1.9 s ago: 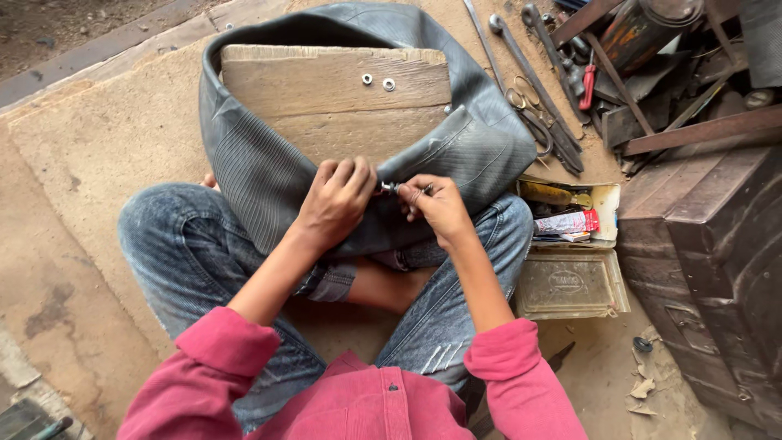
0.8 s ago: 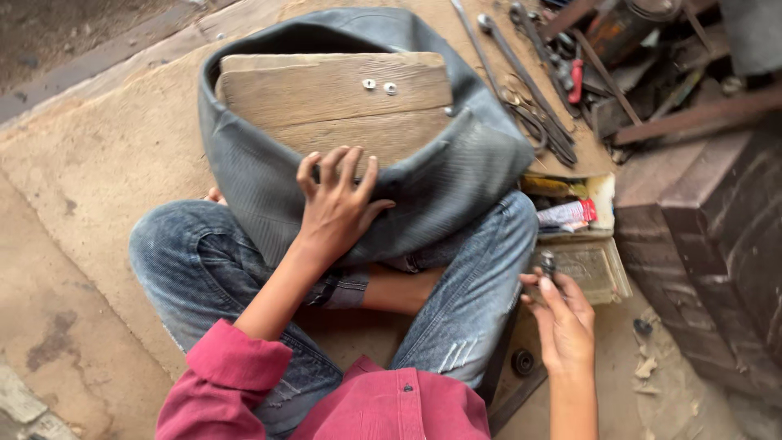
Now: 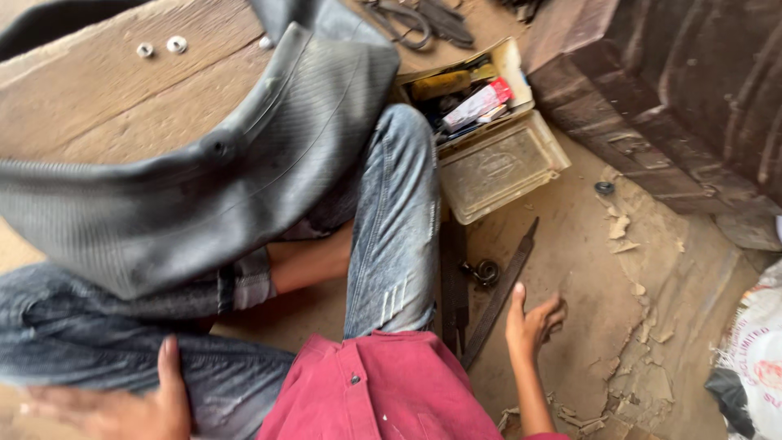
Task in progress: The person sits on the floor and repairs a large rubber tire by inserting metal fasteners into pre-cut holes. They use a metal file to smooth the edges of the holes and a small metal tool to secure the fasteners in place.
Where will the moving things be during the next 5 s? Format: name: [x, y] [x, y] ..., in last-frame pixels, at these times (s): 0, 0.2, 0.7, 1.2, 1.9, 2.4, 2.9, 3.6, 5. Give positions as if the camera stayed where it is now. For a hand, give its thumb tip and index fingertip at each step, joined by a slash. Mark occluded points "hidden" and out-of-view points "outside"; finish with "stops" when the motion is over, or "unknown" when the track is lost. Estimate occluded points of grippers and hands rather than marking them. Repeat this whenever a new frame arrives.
large grey rubber inner tube: [214, 183] [214, 183] [214, 183] [247, 170] [254, 172] [256, 181] [263, 182] stops
long metal rasp file: [459, 293] [462, 288] [467, 274] [472, 261] [494, 246] [272, 181] [240, 158] [252, 137] [279, 165]
left hand: [169, 338]/[25, 382] [166, 330]/[20, 376] [82, 340]/[33, 338] [252, 169]/[190, 120] [254, 153]/[222, 149] [244, 153]/[211, 149] [251, 160]/[221, 158] [247, 165]/[222, 154] [255, 159]/[225, 158]
right hand: [516, 286]/[554, 288] [423, 329]/[468, 281] [429, 281]/[439, 257] [455, 311]/[475, 303] [511, 323]/[496, 307] [327, 242]/[309, 193] [312, 238]/[287, 182] [314, 207]/[301, 160] [327, 240]/[316, 186]

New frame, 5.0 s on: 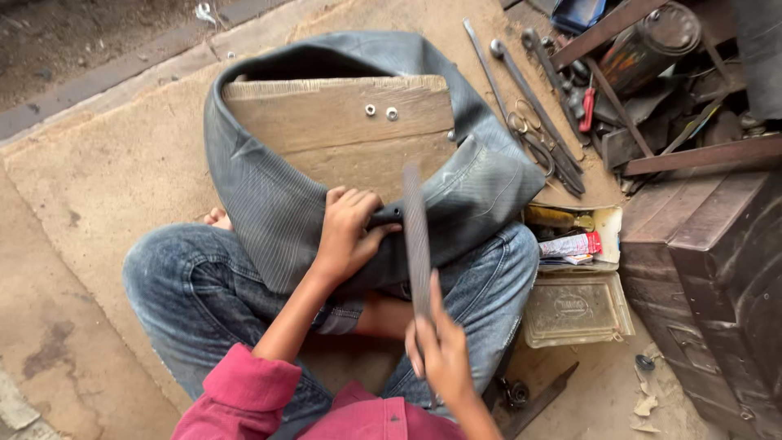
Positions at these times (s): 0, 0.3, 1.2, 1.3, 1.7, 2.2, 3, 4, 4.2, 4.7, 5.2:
large grey rubber inner tube: [385, 238] [385, 243] [383, 246] [386, 250] [394, 252] [395, 251] [380, 213] [383, 214] [384, 215] [382, 217] [376, 216]
long metal rasp file: [418, 244] [394, 167] [412, 246] [400, 199] [400, 192] [398, 163] [412, 224] [416, 257] [444, 247] [378, 134] [386, 166]
left hand: [395, 227]/[375, 216] [392, 231]/[377, 219] [381, 229]/[378, 214] [394, 232]/[384, 218] [399, 234]/[391, 218] [398, 235]/[384, 221] [375, 193]/[366, 169] [365, 201]/[369, 175] [373, 192]/[367, 173] [364, 198]/[368, 175] [361, 192]/[361, 183]
right hand: [420, 319]/[432, 271] [405, 255]/[415, 213] [429, 305]/[434, 262] [420, 272]/[422, 228] [429, 271]/[432, 229] [410, 242]/[415, 201] [420, 306]/[429, 266] [446, 341]/[447, 308] [462, 334]/[469, 299] [411, 233]/[413, 199] [416, 250]/[416, 218]

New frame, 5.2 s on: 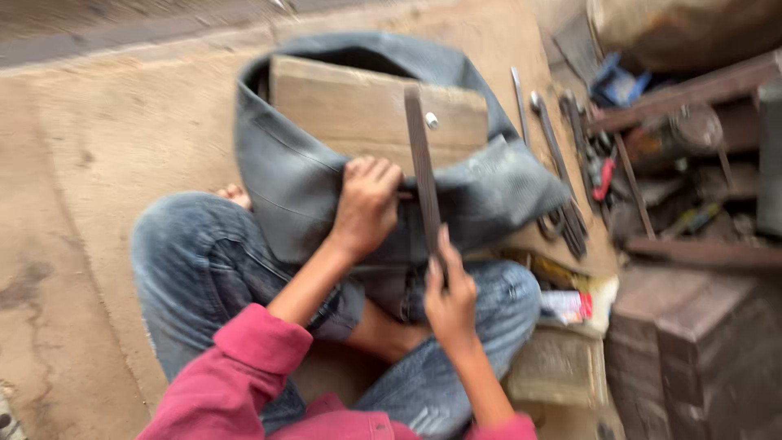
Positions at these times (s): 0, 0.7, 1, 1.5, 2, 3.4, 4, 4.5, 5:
large grey rubber inner tube: [403, 220] [413, 236] [410, 227] [413, 227] [412, 234] [409, 232] [413, 244] [413, 242] [407, 237]
long metal rasp file: [424, 174] [418, 129] [428, 197] [443, 263] [428, 210] [429, 200] [432, 160] [434, 191] [431, 252]
left hand: [393, 194]/[396, 185] [416, 214]/[407, 205] [408, 209]/[399, 201] [413, 208]/[405, 194] [411, 209]/[405, 204] [412, 211]/[407, 196] [416, 228]/[409, 215] [418, 221]/[412, 210] [411, 217]/[401, 205]
right hand: [435, 260]/[443, 229] [435, 223]/[441, 188] [440, 288]/[449, 255] [436, 335]/[453, 303] [434, 295]/[441, 267] [436, 280]/[441, 252] [431, 237]/[437, 212] [434, 266]/[436, 244] [442, 310]/[443, 282]

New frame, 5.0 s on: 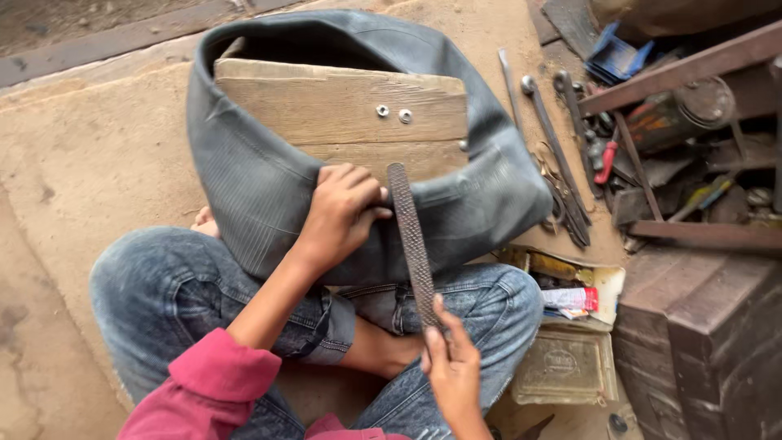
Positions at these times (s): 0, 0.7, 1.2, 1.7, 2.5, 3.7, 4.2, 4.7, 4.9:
large grey rubber inner tube: [385, 235] [392, 243] [387, 237] [388, 232] [385, 225] [377, 232] [374, 222] [389, 232] [387, 257]
long metal rasp file: [413, 247] [441, 155] [403, 193] [410, 232] [412, 233] [392, 144] [407, 222] [402, 140] [410, 274]
left hand: [387, 212]/[375, 201] [393, 223]/[379, 204] [386, 211]/[382, 182] [381, 206]/[380, 182] [374, 201]/[384, 174] [383, 195]/[368, 185] [377, 190]/[364, 178] [389, 194]/[381, 187] [384, 228]/[383, 220]
right hand: [427, 307]/[428, 277] [434, 242]/[448, 210] [403, 288]/[423, 254] [419, 310]/[430, 275] [423, 288]/[426, 252] [398, 214]/[408, 181] [417, 300]/[426, 254] [407, 224]/[413, 198] [399, 213]/[404, 186]

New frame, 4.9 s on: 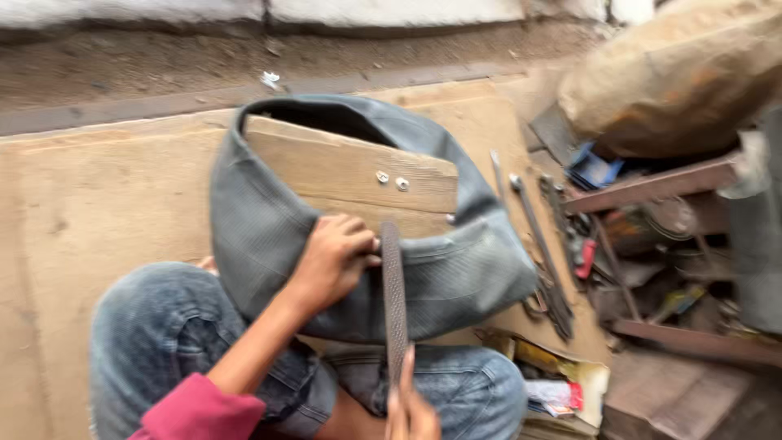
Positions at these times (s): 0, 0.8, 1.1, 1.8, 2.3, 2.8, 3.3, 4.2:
large grey rubber inner tube: [373, 287] [369, 256] [369, 254] [379, 238] [370, 231] [376, 247] [372, 248] [358, 255]
small metal valve stem: hidden hidden hidden outside outside outside [457, 326] [408, 226]
long metal rasp file: [393, 303] [385, 199] [396, 262] outside outside outside stops
left hand: [372, 260]/[372, 250] [373, 228]/[364, 218] [373, 226]/[364, 217] [390, 232]/[372, 193] [369, 207]/[360, 194] [384, 237]/[368, 202] [379, 234]/[368, 209] [379, 239]/[371, 196]
right hand: [388, 246]/[394, 222] [395, 280]/[408, 242] [403, 339]/[415, 294] outside outside outside [446, 338]/[453, 327] [402, 235]/[410, 217]

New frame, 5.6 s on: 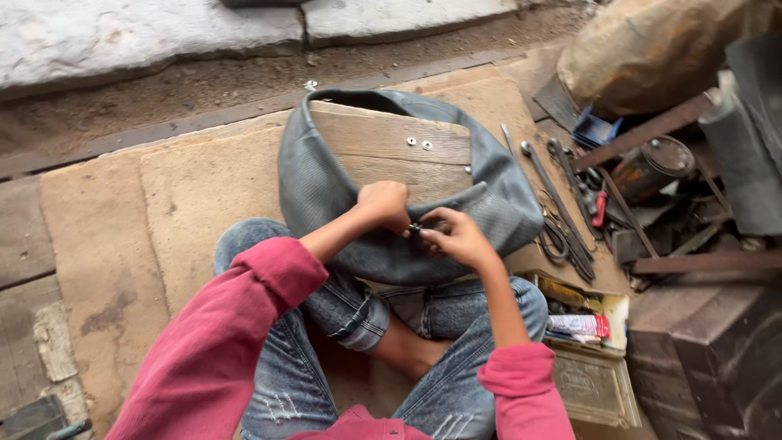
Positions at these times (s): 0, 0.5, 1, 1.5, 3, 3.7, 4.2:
small metal valve stem: [418, 229] [412, 234] [415, 240] [414, 237] [409, 225] [415, 220] [407, 211]
left hand: [406, 235]/[396, 210] [406, 245]/[389, 216] [397, 244]/[397, 220] [401, 252]/[393, 223] [404, 224]/[394, 212] [407, 218]/[398, 209] [399, 212]/[390, 207]
right hand: [425, 234]/[422, 227] [422, 234]/[423, 237] [428, 242]/[429, 242] [425, 236]/[425, 238] [423, 223]/[425, 226] [425, 213]/[436, 216] [417, 206]/[427, 209]

